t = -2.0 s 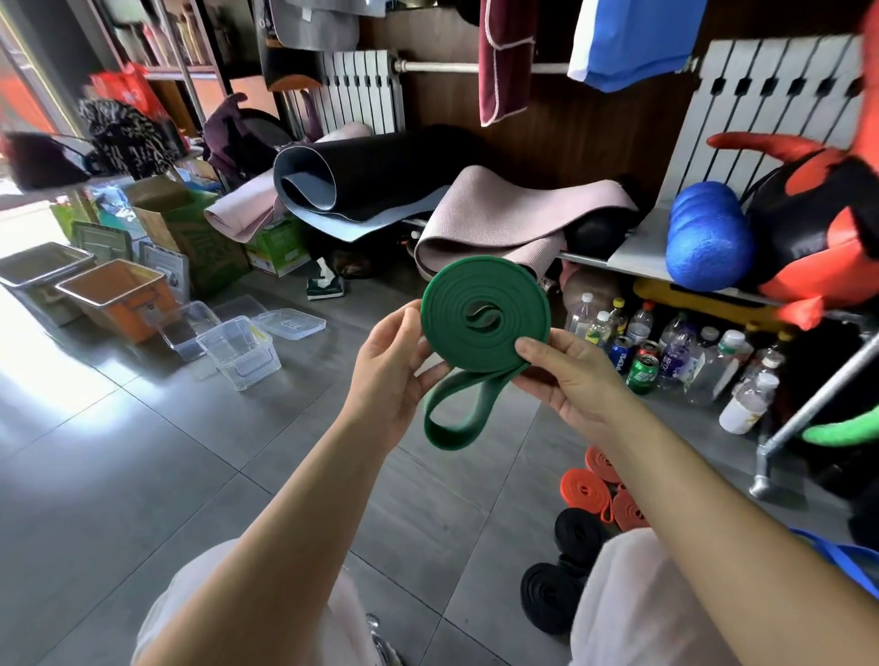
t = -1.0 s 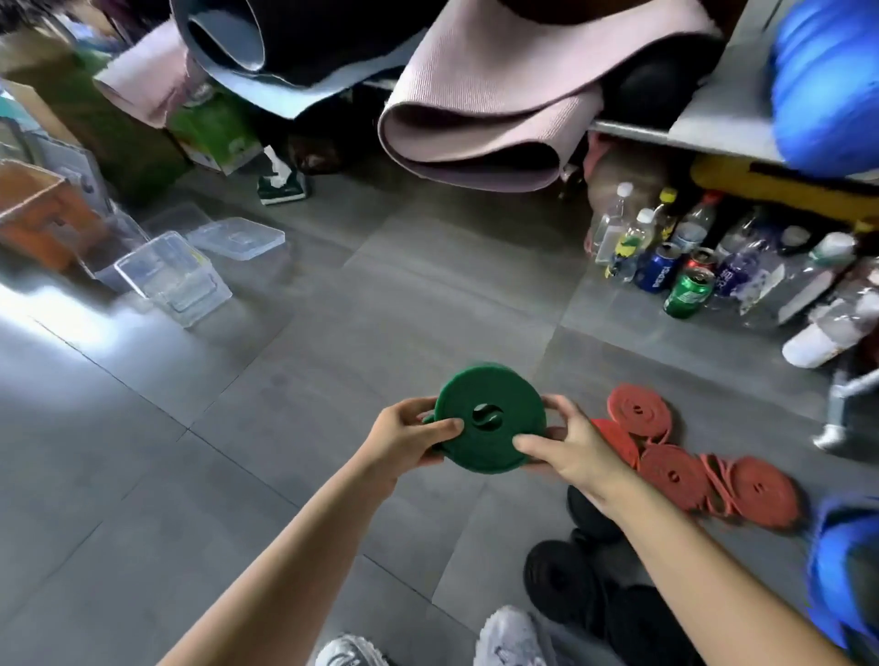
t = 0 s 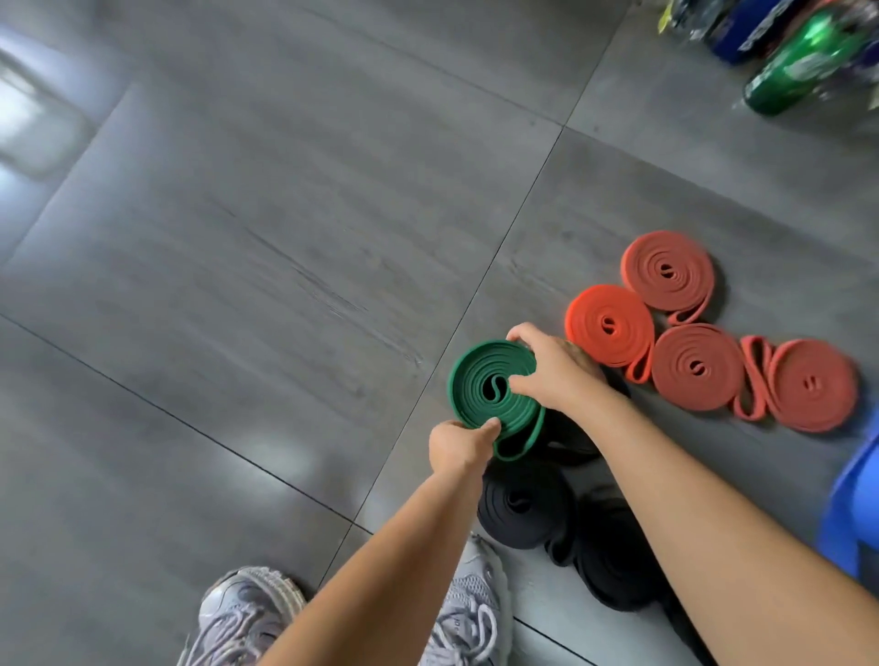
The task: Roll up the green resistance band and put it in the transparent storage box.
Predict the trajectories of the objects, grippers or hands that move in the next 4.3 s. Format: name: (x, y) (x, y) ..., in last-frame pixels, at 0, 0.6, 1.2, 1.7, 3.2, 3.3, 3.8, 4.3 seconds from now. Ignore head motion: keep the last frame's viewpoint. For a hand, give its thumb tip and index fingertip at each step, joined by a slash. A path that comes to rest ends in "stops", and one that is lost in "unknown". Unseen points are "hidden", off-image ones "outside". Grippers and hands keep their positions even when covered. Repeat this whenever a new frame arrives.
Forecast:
blue resistance band: (854, 505) (854, 505) (854, 505) outside hidden hidden hidden hidden
left hand: (496, 418)/(486, 440) (503, 431)/(468, 399) (788, 531)/(752, 462) (766, 498)/(738, 439) unknown
right hand: (511, 376)/(508, 340) (591, 490)/(615, 433) (852, 609)/outside (821, 499)/(825, 478) unknown

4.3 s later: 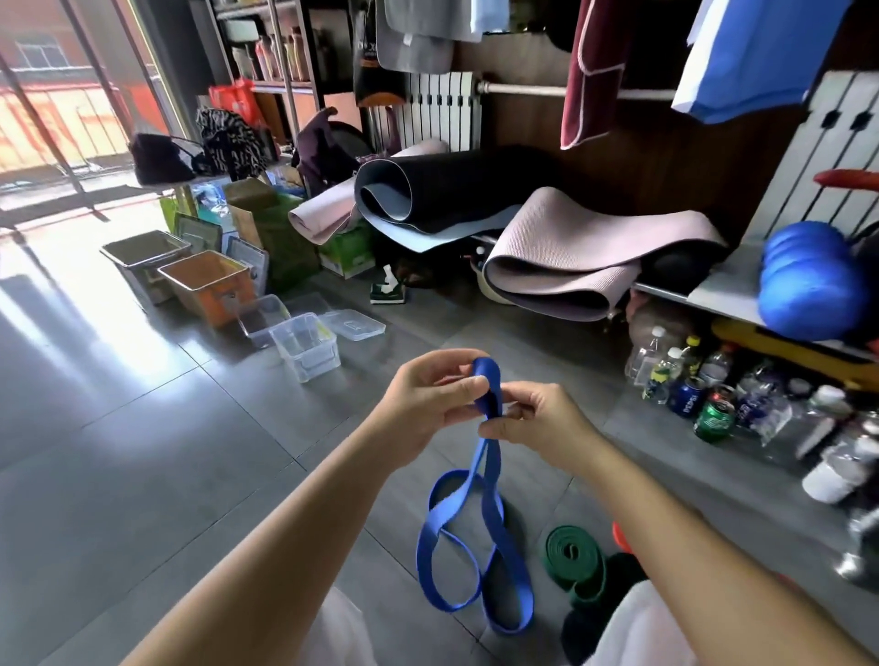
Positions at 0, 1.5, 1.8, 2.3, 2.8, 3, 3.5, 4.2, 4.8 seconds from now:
blue resistance band: (481, 467) (474, 402) (474, 444) (476, 396) (481, 435) (483, 413) (491, 406) (485, 382) (479, 401)
left hand: (489, 386)/(493, 366) (465, 393)/(468, 369) (463, 451)/(473, 414) (465, 405)/(467, 374) (472, 442)/(478, 410) (466, 419)/(470, 388) (472, 416)/(474, 367) (483, 394)/(477, 360) (459, 409)/(465, 371)
right hand: (476, 434)/(474, 406) (467, 407)/(466, 374) (467, 455)/(469, 441) (476, 428)/(475, 385) (463, 455)/(466, 424) (474, 440)/(475, 395) (478, 428)/(482, 394) (495, 415)/(490, 372) (475, 425)/(478, 383)

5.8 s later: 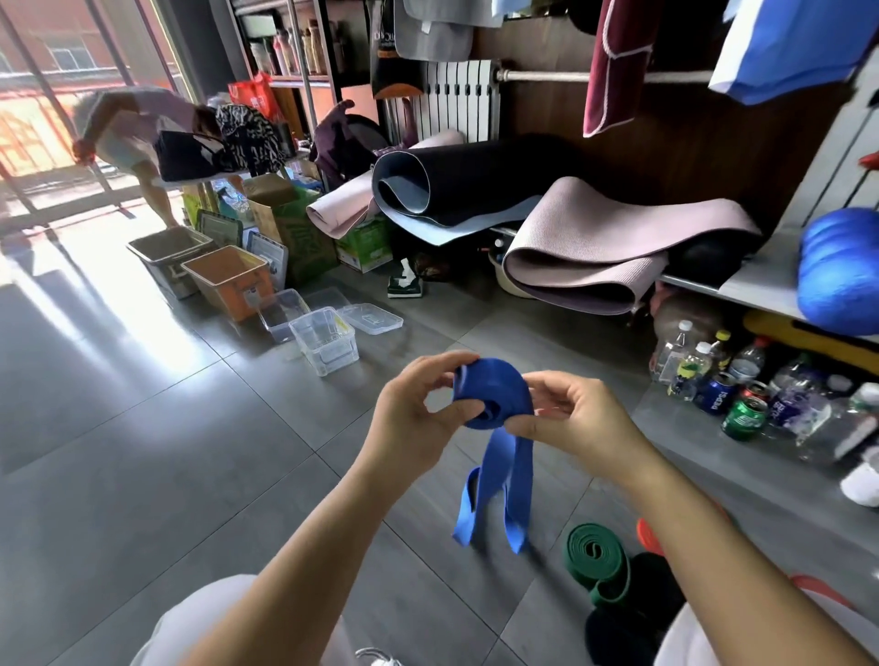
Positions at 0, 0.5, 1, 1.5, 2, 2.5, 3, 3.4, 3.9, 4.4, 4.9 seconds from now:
blue resistance band: (492, 394) (493, 407) (484, 397) (483, 355) (495, 429) (483, 368) (489, 413) (466, 306) (389, 281) (351, 309) (448, 353)
left hand: (472, 406)/(477, 358) (480, 421)/(478, 362) (470, 405)/(470, 363) (460, 364)/(466, 333) (485, 437)/(492, 381) (474, 375)/(467, 337) (483, 418)/(493, 370) (463, 319)/(473, 273) (384, 295)/(380, 263) (354, 317)/(346, 281) (448, 363)/(450, 335)
right hand: (499, 426)/(500, 385) (494, 431)/(496, 390) (497, 428)/(496, 384) (505, 393)/(505, 348) (499, 445)/(483, 416) (511, 406)/(506, 347) (492, 431)/(495, 391) (540, 425)/(536, 434) (614, 485)/(610, 480) (619, 527)/(662, 545) (586, 516)/(600, 489)

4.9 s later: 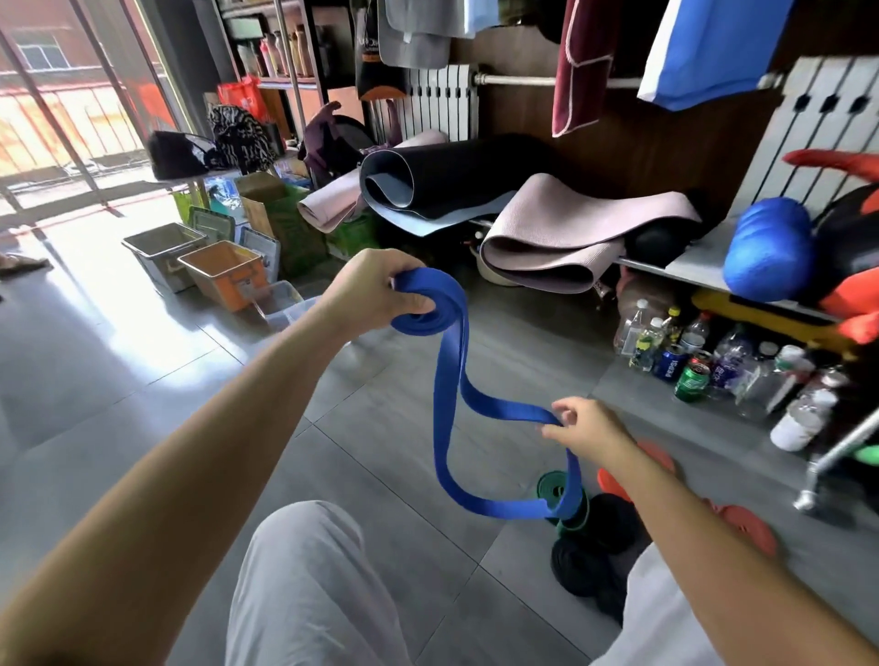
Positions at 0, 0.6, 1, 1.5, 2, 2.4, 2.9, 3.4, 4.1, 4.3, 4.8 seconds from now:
blue resistance band: (427, 302) (462, 381) (462, 401) (487, 423) (493, 364) (490, 402) (498, 361) (486, 404) (502, 397) (491, 412) (461, 338)
left hand: (425, 300)/(427, 282) (462, 390)/(471, 367) (459, 408)/(464, 379) (482, 432)/(491, 378) (479, 374)/(478, 338) (479, 400)/(505, 349) (485, 371)/(483, 330) (479, 395)/(516, 352) (487, 404)/(515, 328) (476, 403)/(520, 361) (446, 339)/(467, 274)
right hand: (536, 428)/(548, 412) (483, 400)/(483, 367) (477, 418)/(474, 382) (491, 442)/(488, 398) (519, 406)/(516, 359) (497, 415)/(492, 383) (528, 400)/(523, 360) (492, 409)/(494, 365) (511, 408)/(510, 375) (502, 412)/(505, 358) (517, 511)/(523, 496)

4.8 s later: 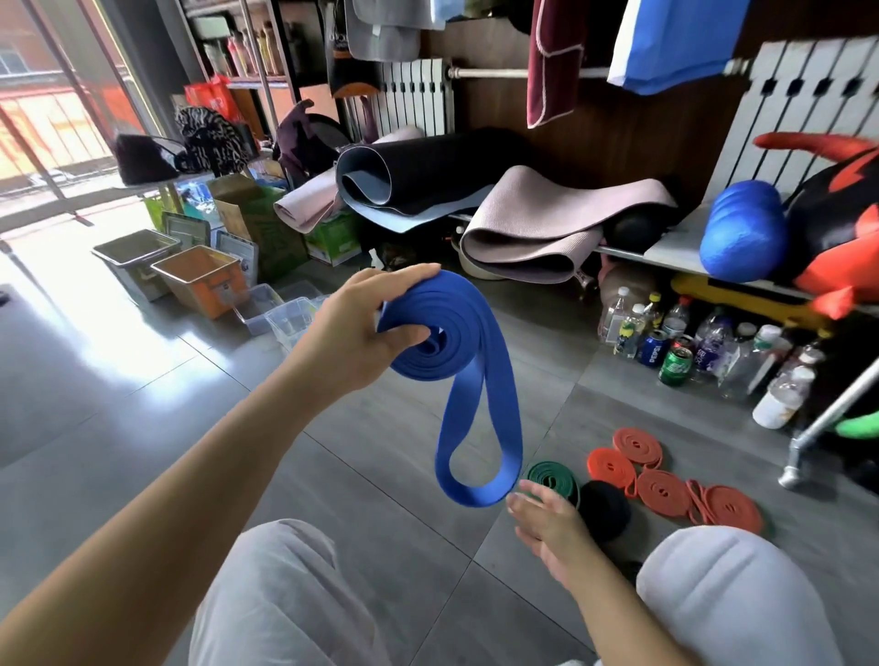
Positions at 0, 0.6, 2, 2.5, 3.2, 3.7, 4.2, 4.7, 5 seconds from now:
blue resistance band: (434, 327) (355, 345) (466, 401) (470, 405) (481, 387) (488, 406) (493, 361) (513, 362) (533, 332)
left hand: (420, 329)/(437, 259) (343, 347)/(348, 294) (447, 388)/(449, 362) (462, 409)/(470, 373) (473, 398)/(455, 334) (482, 411)/(483, 378) (478, 364)/(475, 334) (501, 360)/(495, 343) (524, 320)/(518, 311)
right hand: (504, 503)/(510, 487) (562, 459)/(551, 465) (498, 419)/(493, 382) (495, 427)/(490, 379) (504, 415)/(511, 359) (509, 418)/(533, 388) (537, 377)/(538, 351) (559, 359)/(545, 337) (549, 342)/(556, 333)

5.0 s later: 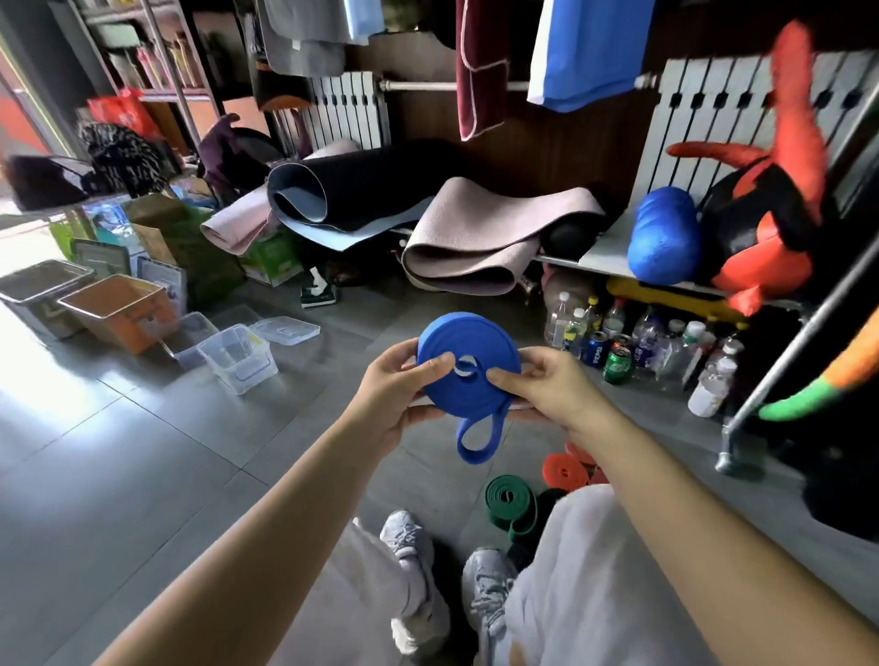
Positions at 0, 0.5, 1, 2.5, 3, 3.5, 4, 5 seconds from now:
green resistance band: (508, 500) (508, 500) (508, 500) (452, 425) (298, 306) (34, 178) (73, 211) (191, 340)
blue resistance band: (467, 365) (497, 369) (514, 416) (511, 447) (397, 311) (169, 189) (170, 223) (238, 358)
left hand: (455, 357)/(450, 344) (490, 365)/(481, 360) (495, 405)/(496, 421) (446, 449)/(447, 429) (305, 335)/(296, 320) (31, 205)/(38, 191) (60, 229)/(76, 221) (184, 354)/(194, 343)
right hand: (483, 374)/(491, 362) (501, 367)/(518, 367) (519, 418)/(524, 424) (512, 447)/(528, 445) (400, 310)/(417, 305) (172, 188)/(189, 183) (173, 222)/(183, 220) (240, 353)/(249, 347)

